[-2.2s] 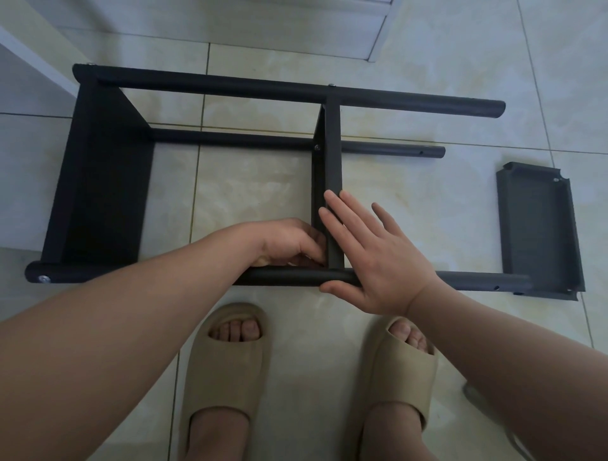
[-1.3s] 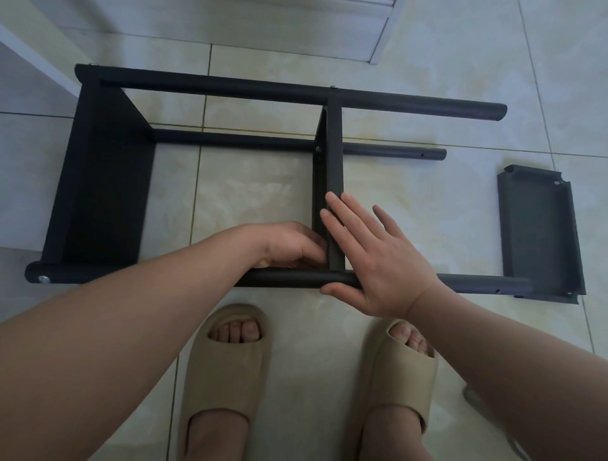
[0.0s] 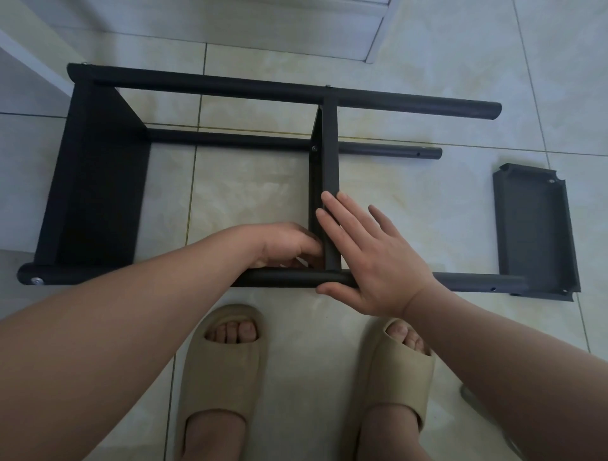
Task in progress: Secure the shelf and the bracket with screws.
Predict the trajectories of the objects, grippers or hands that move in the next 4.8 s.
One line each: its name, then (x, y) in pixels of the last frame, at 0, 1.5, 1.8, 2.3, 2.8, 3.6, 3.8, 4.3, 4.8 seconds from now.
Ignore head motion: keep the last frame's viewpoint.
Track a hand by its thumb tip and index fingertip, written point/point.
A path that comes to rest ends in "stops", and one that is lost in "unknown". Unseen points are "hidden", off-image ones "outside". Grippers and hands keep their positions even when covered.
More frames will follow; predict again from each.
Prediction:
black metal rack frame with two shelves: (323, 178) (323, 177) (323, 178) (322, 178) (322, 178) (322, 178) (322, 178) (323, 178) (324, 196)
left hand: (321, 260)/(331, 265) (320, 264)/(330, 265) (315, 267)/(322, 267) (318, 264)/(319, 266) (321, 264)/(332, 267) (322, 265)/(330, 271) (320, 265)/(323, 267) (316, 266)/(325, 261) (308, 258)/(300, 274)
right hand: (314, 281)/(324, 209) (314, 281)/(323, 209) (315, 281)/(324, 209) (315, 280)/(324, 209) (314, 281)/(323, 209) (314, 281)/(324, 209) (315, 281)/(324, 209) (315, 282)/(325, 211) (337, 288)/(339, 220)

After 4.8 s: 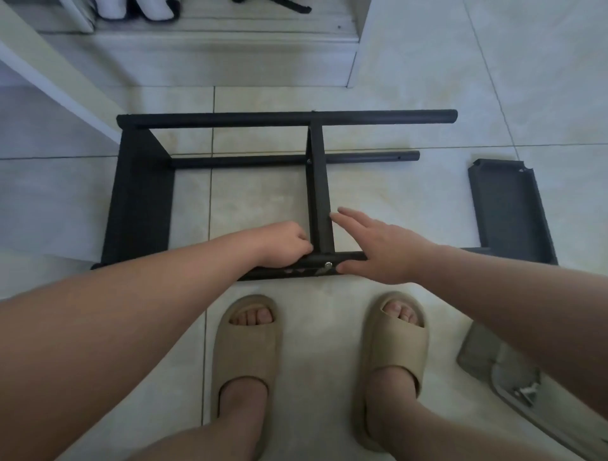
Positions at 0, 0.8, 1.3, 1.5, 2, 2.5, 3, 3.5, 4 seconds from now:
black metal rack frame with two shelves: (317, 195) (287, 199) (315, 170) (332, 147) (352, 102) (358, 109) (377, 80) (361, 96) (338, 114)
left hand: (309, 245)/(304, 260) (353, 182)/(368, 116) (379, 84)/(397, 73) (388, 11)/outside outside outside (564, 108)/(509, 74) (389, 97)/(384, 77) (200, 41)/(186, 39)
right hand: (333, 266)/(331, 213) (462, 176)/(457, 164) outside outside unknown

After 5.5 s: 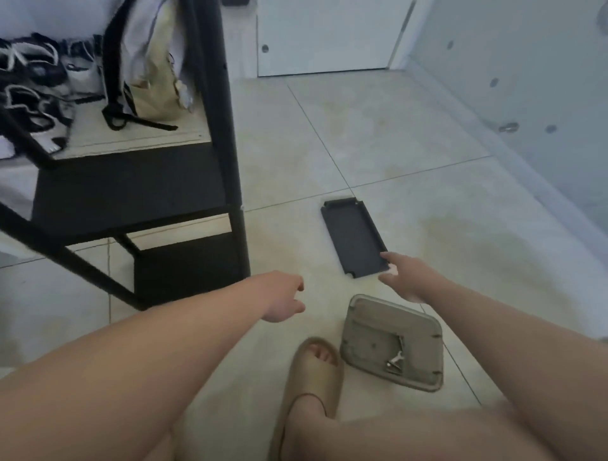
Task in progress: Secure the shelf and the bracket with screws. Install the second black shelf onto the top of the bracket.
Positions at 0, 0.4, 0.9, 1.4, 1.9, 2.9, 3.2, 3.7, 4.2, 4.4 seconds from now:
black shelf tray with notched corners: (355, 238) (355, 238) (353, 242) (351, 250) (381, 213) hidden hidden outside outside outside
left hand: (305, 299)/(302, 282) (336, 282)/(329, 276) (354, 265)/(347, 263) (332, 250)/(331, 254) (361, 253)/(362, 271) unknown
right hand: (379, 272)/(383, 250) (380, 266)/(383, 252) (372, 255)/(379, 246) (382, 247)/(382, 250) (475, 215)/(459, 222) unknown

